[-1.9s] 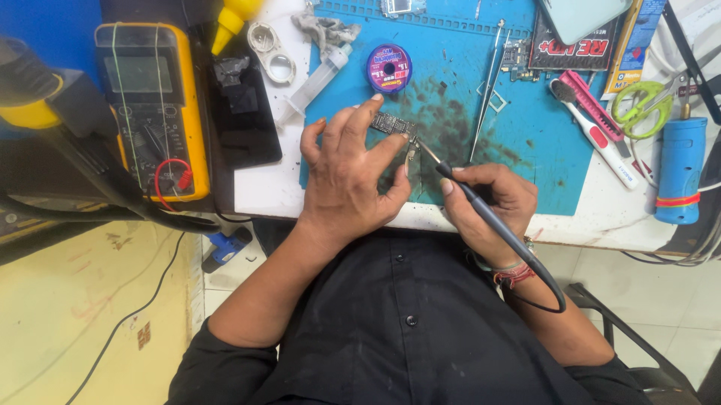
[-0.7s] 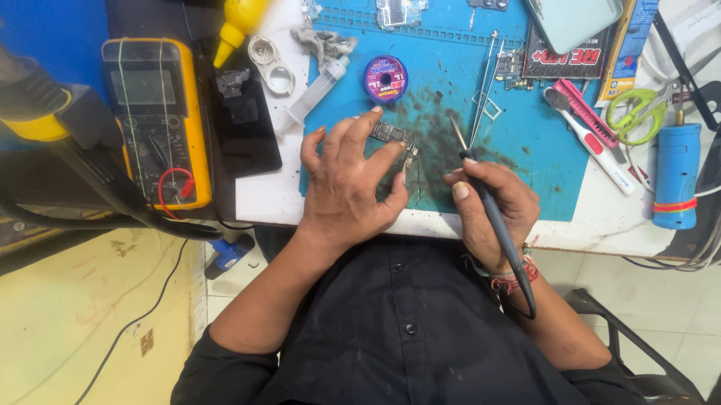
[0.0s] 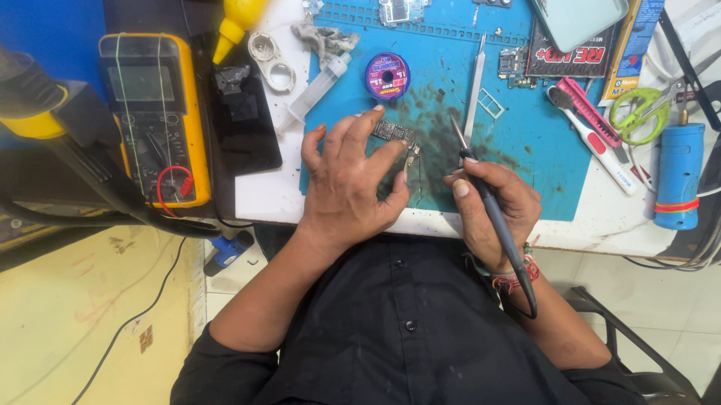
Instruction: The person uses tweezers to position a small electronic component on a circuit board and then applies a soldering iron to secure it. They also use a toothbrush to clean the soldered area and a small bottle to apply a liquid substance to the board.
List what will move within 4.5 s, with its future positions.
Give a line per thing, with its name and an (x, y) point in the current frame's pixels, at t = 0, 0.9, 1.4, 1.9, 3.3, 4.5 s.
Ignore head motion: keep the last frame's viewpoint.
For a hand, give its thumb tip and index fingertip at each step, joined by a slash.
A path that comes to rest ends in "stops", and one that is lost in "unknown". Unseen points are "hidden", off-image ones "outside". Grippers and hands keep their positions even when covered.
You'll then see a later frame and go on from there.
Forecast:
soldering iron with dark grey handle: (488, 201) (491, 200) (473, 203) (469, 203) (470, 205) (478, 206)
left hand: (403, 179)/(399, 145) (397, 168)/(396, 143) stops
right hand: (461, 182)/(467, 163) (471, 179)/(483, 159) (446, 185)/(457, 176) (440, 185)/(451, 176) (442, 185)/(452, 177) (448, 185)/(459, 178)

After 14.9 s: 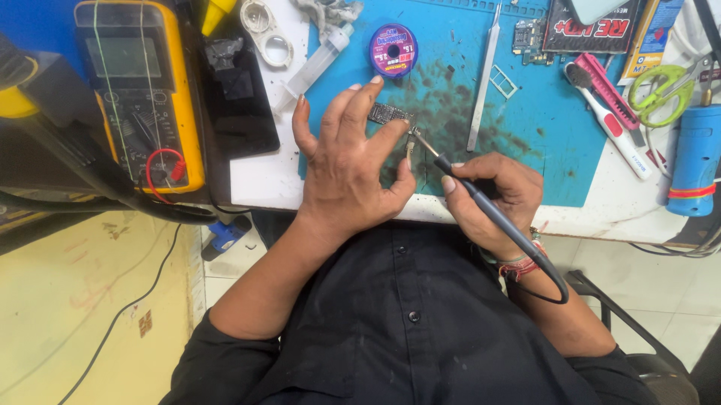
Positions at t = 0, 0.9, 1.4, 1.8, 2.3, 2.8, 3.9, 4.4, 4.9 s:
soldering iron with dark grey handle: (480, 200) (478, 197) (479, 199) (479, 199) (482, 195) (481, 198) outside hidden hidden
small narrow phone circuit board: (392, 115) (390, 114) (391, 114) (392, 115) (392, 115) (394, 115) (352, 155) stops
left hand: (408, 164)/(402, 127) (407, 163)/(399, 126) (408, 162)/(400, 127) (408, 162)/(400, 126) (408, 163)/(399, 127) (408, 163)/(400, 126) (403, 250)/(418, 211) (347, 246)/(350, 224) (378, 246)/(381, 221)
right hand: (451, 178)/(460, 169) (449, 174)/(458, 167) (450, 178)/(459, 169) (450, 177)/(459, 169) (452, 174)/(461, 167) (450, 175)/(459, 168) (300, 30)/(311, 12) unknown

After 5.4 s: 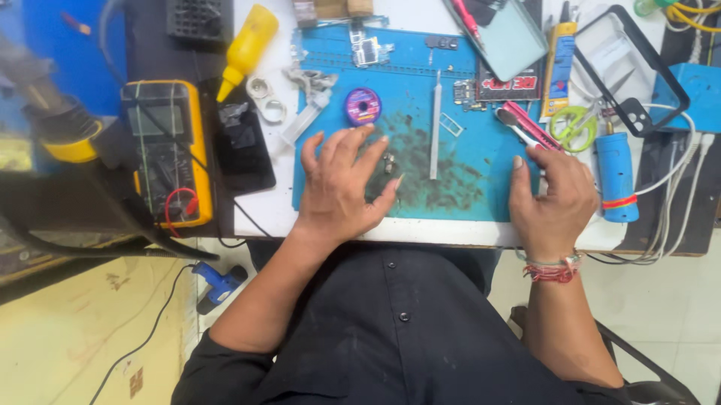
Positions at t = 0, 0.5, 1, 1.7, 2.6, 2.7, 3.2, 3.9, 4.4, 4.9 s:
small narrow phone circuit board: (386, 161) (399, 141) (395, 150) (392, 140) (397, 137) (395, 143) (398, 142) (392, 149) stops
white and red toothbrush: (532, 143) (533, 161) (452, 152) (449, 179) (450, 178) (455, 190) (452, 147) (481, 151) (469, 152) (471, 151)
left hand: (391, 184)/(383, 142) (397, 170)/(383, 132) (391, 172)/(382, 141) (389, 161)/(387, 139) (390, 158)/(391, 140) (388, 158)/(390, 140) (387, 161)/(391, 141) (390, 161)/(394, 142) stops
right hand: (519, 159)/(529, 151) (525, 150)/(534, 150) (445, 137)/(452, 136) (436, 180)/(425, 155) (441, 186)/(421, 156) (446, 191)/(424, 161) (439, 153)/(422, 136) (447, 159)/(428, 151) (449, 161)/(429, 153) (453, 159)/(430, 151)

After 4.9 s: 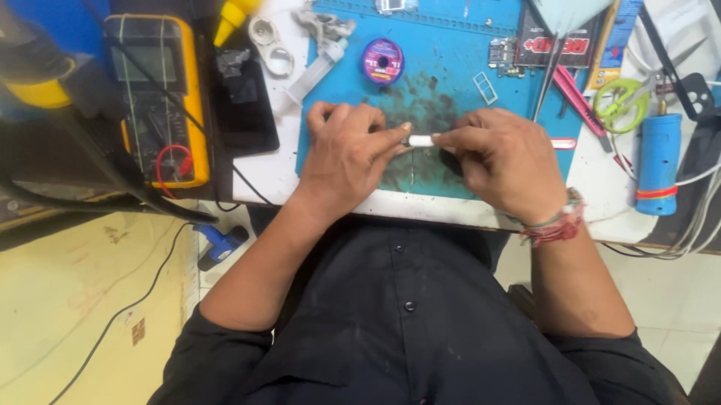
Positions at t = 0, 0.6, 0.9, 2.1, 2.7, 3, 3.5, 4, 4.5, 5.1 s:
white and red toothbrush: (491, 142) (511, 143) (512, 143) (512, 141) (522, 149) (518, 155) (503, 160) stops
left hand: (404, 151)/(411, 132) (402, 151)/(409, 131) (403, 151)/(410, 131) (402, 153)/(409, 135) (404, 153)/(410, 134) (406, 166)/(409, 135) (421, 169)/(415, 132) (419, 169)/(418, 136) (404, 157)/(416, 138) (401, 153)/(416, 141)
right hand: (473, 152)/(447, 141) (474, 152)/(452, 143) (473, 149)/(454, 142) (473, 151)/(453, 143) (485, 140)/(482, 129) (479, 142)/(473, 126) (443, 155)/(449, 145) (431, 160)/(442, 153) stops

